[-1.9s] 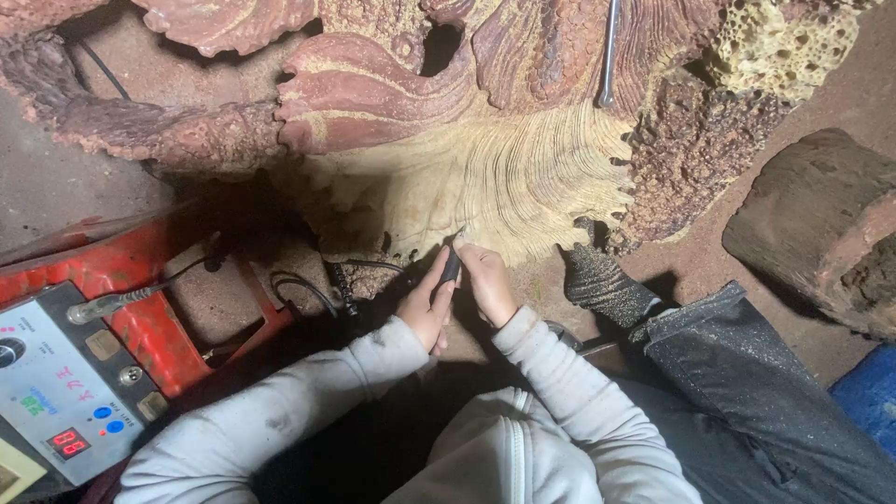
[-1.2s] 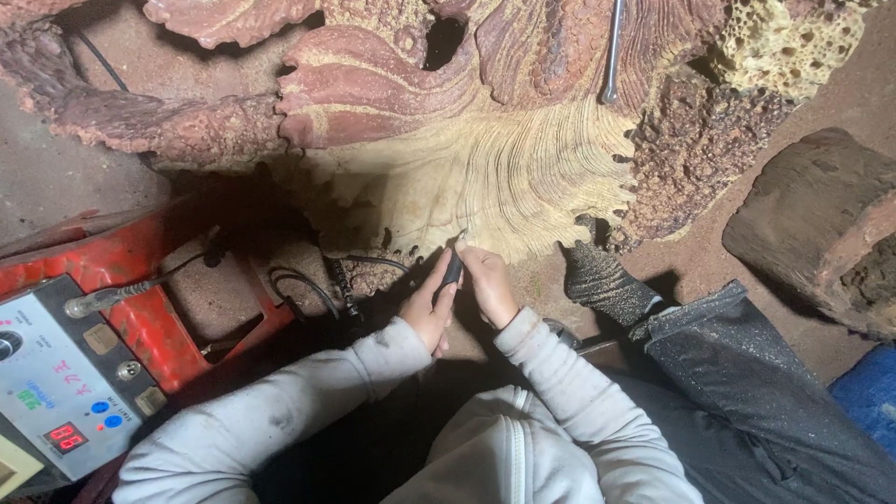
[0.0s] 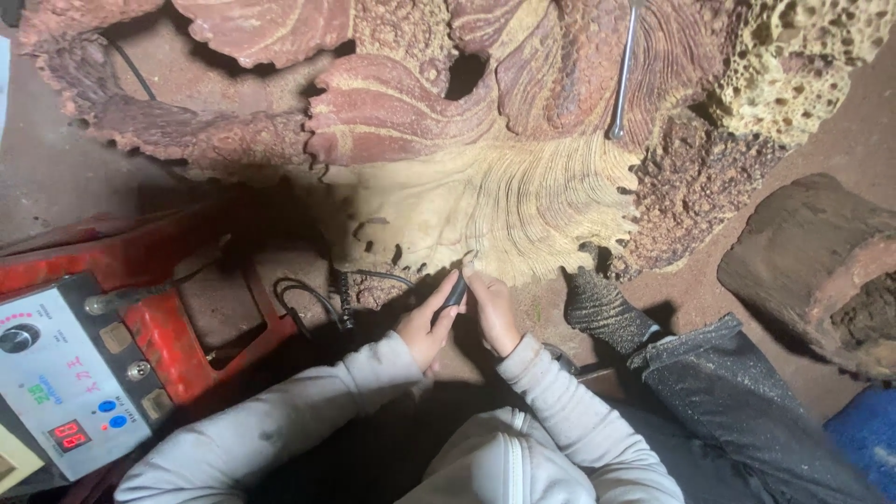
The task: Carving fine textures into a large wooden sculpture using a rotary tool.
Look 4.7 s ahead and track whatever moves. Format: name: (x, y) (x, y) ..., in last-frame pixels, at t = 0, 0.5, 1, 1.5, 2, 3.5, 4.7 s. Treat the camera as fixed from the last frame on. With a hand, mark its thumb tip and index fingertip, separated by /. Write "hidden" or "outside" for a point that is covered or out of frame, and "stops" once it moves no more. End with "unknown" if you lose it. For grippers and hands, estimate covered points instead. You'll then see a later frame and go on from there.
black handheld rotary carving tool: (454, 294) (435, 229) (447, 185) (451, 178) (446, 180) (437, 196) (439, 202)
left hand: (450, 315)/(454, 279) (439, 245)/(451, 197) (442, 198)/(456, 154) (449, 189)/(464, 144) (447, 191)/(461, 146) (436, 210)/(448, 167) (438, 217)/(447, 172)
right hand: (469, 268)/(459, 283) (465, 199)/(451, 216) (484, 160)/(465, 174) (487, 154)/(470, 169) (477, 154)/(462, 171) (467, 169)/(452, 186) (465, 175)/(452, 193)

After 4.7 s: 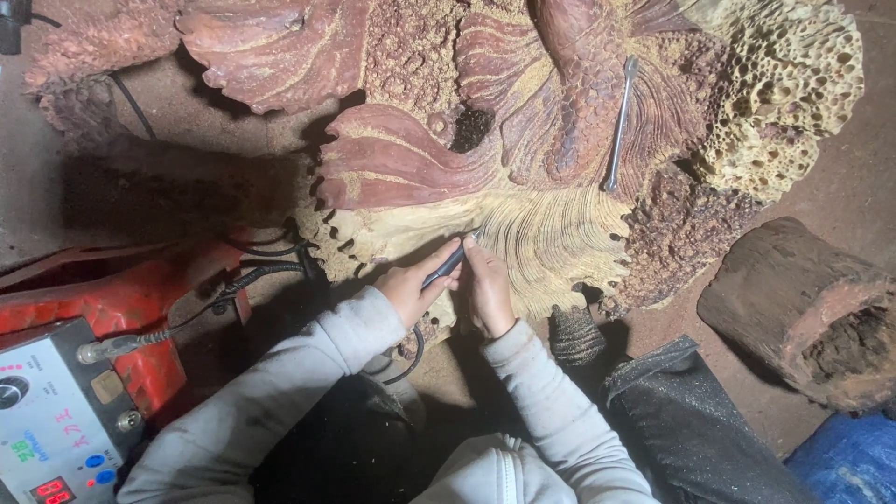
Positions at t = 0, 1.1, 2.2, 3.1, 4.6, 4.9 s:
black handheld rotary carving tool: (447, 266) (446, 270) (444, 274) (441, 280) (443, 236) (441, 237)
left hand: (447, 284)/(456, 241) (445, 286)/(455, 245) (445, 290)/(454, 252) (439, 297)/(453, 260) (441, 248)/(455, 208) (438, 250)/(452, 211)
right hand: (471, 240)/(457, 255) (470, 244)/(458, 259) (466, 249)/(451, 264) (465, 258)/(445, 273) (471, 209)/(456, 221) (469, 214)/(454, 225)

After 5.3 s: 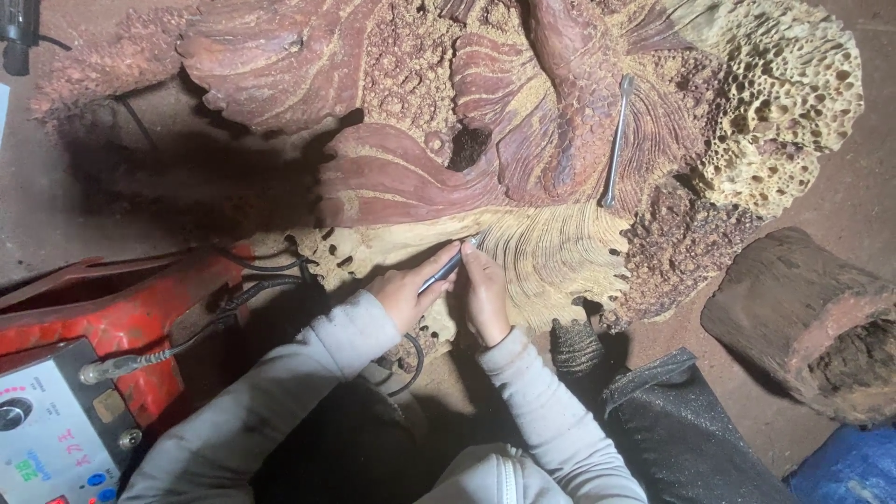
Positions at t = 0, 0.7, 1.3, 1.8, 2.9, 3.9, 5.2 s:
black handheld rotary carving tool: (444, 272) (443, 276) (442, 278) (446, 276) (448, 282) (451, 322) (451, 309)
left hand: (443, 287)/(454, 246) (442, 292)/(452, 249) (444, 291)/(453, 251) (446, 291)/(456, 252) (448, 294)/(457, 256) (452, 339)/(451, 304) (455, 322)/(454, 288)
right hand: (469, 244)/(455, 256) (466, 247)/(456, 262) (466, 250)/(454, 266) (469, 251)/(457, 268) (470, 256)/(453, 274) (469, 289)/(461, 308) (466, 278)/(458, 298)

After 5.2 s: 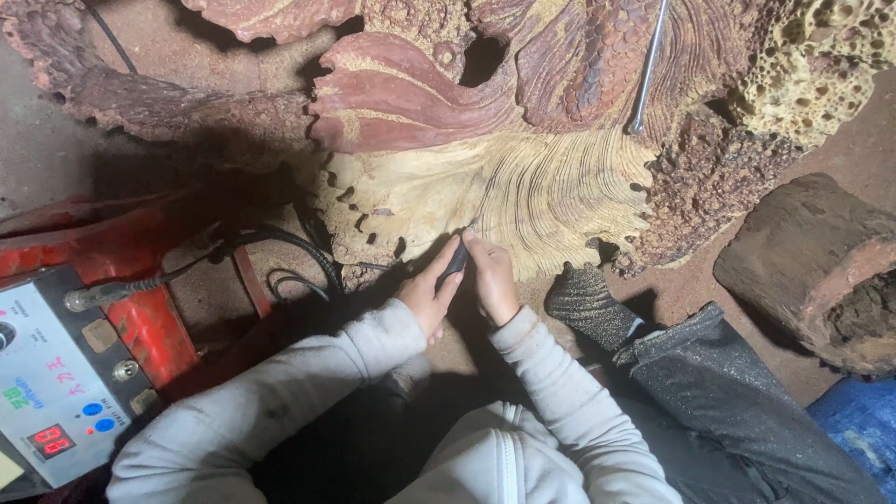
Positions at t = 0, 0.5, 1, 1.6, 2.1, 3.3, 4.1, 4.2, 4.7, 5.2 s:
black handheld rotary carving tool: (454, 265) (453, 271) (454, 279) (456, 284) (456, 285) (442, 275) (442, 249) (442, 249) (444, 256) (444, 264)
left hand: (458, 277)/(457, 242) (456, 286)/(455, 250) (457, 294)/(455, 258) (461, 299)/(459, 263) (461, 302)/(459, 264) (439, 289)/(441, 251) (447, 260)/(450, 220) (446, 261)/(448, 221) (445, 270)/(447, 234) (447, 277)/(447, 240)
right hand: (471, 234)/(462, 254) (470, 242)/(462, 261) (472, 246)/(463, 264) (474, 253)/(468, 272) (472, 255)/(465, 274) (463, 247)/(453, 264) (468, 225)/(458, 243) (468, 225)/(457, 243) (462, 228)/(453, 245) (463, 235)/(453, 254)

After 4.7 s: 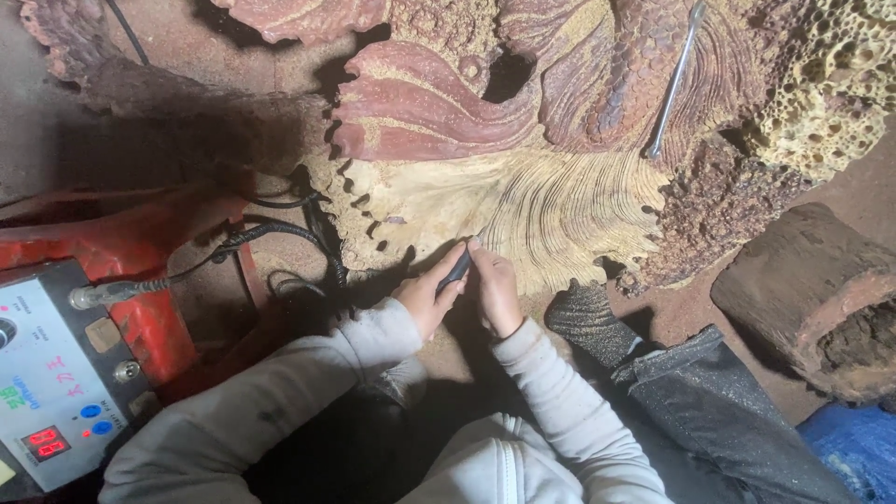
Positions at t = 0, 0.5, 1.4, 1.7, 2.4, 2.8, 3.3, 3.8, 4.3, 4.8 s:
black handheld rotary carving tool: (456, 270) (456, 278) (461, 288) (462, 289) (462, 294) (464, 296) (455, 313) (468, 291) (469, 287) (469, 296)
left hand: (459, 286)/(461, 248) (459, 292)/(461, 254) (470, 307)/(471, 263) (471, 309)/(474, 264) (473, 313)/(476, 270) (477, 320)/(481, 275) (459, 337)/(465, 294) (473, 304)/(467, 271) (474, 299)/(467, 269) (472, 308)/(465, 278)
right hand: (476, 243)/(465, 259) (477, 249)/(464, 268) (478, 256)/(466, 275) (480, 257)/(468, 276) (480, 265)/(466, 282) (480, 267)/(466, 286) (476, 284)/(461, 301) (479, 259)/(473, 281) (477, 257)/(471, 279) (479, 266)/(474, 290)

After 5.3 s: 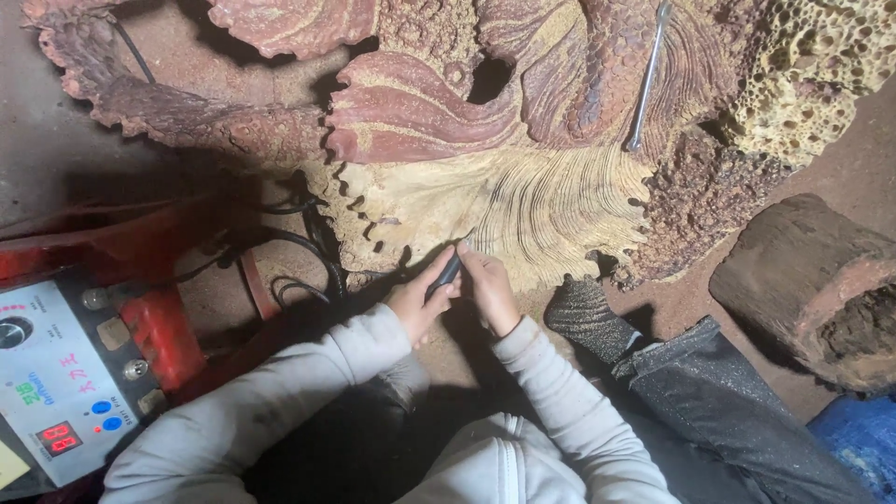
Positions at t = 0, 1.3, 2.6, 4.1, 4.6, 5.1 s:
black handheld rotary carving tool: (447, 274) (447, 284) (451, 293) (495, 329) (497, 363) (471, 363)
left hand: (447, 289)/(450, 251) (451, 300)/(450, 259) (452, 311)/(452, 273) (501, 338)/(485, 305) (501, 376)/(482, 337) (491, 342)/(484, 341)
right hand: (464, 246)/(453, 264) (464, 253)/(454, 269) (463, 266)/(454, 282) (495, 292)/(491, 312) (500, 318)/(488, 338) (483, 293)/(479, 309)

